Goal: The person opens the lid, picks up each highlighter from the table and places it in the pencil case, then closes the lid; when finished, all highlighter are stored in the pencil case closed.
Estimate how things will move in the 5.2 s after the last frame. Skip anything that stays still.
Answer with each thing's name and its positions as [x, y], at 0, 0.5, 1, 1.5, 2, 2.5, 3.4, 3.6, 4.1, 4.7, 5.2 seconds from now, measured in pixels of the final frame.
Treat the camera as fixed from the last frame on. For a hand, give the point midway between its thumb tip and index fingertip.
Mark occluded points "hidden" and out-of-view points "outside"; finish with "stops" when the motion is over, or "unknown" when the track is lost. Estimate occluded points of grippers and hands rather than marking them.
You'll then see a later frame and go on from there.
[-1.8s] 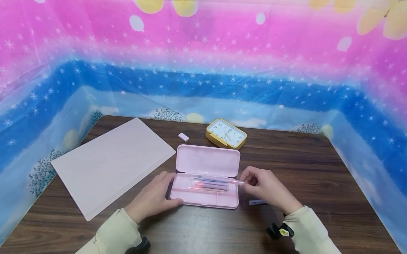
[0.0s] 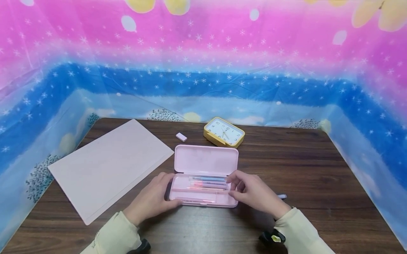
lavender-blue highlighter: [279, 197] [279, 197] [279, 197] [269, 199] [268, 198] [268, 197] [249, 182] [234, 182] [209, 186] [200, 195] [200, 196]
right hand: [224, 185] [252, 182] [272, 183] [276, 190] [274, 192] [275, 193] [259, 180] [247, 180] [221, 183] [211, 192] [211, 191]

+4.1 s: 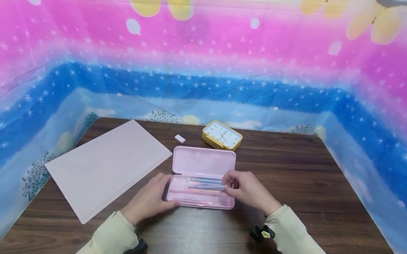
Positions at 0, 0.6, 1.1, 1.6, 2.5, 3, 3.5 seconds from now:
lavender-blue highlighter: [207, 187] [198, 196] [197, 197] stops
right hand: [219, 184] [209, 193] [209, 193] [209, 189] [230, 153] [229, 153] [231, 168]

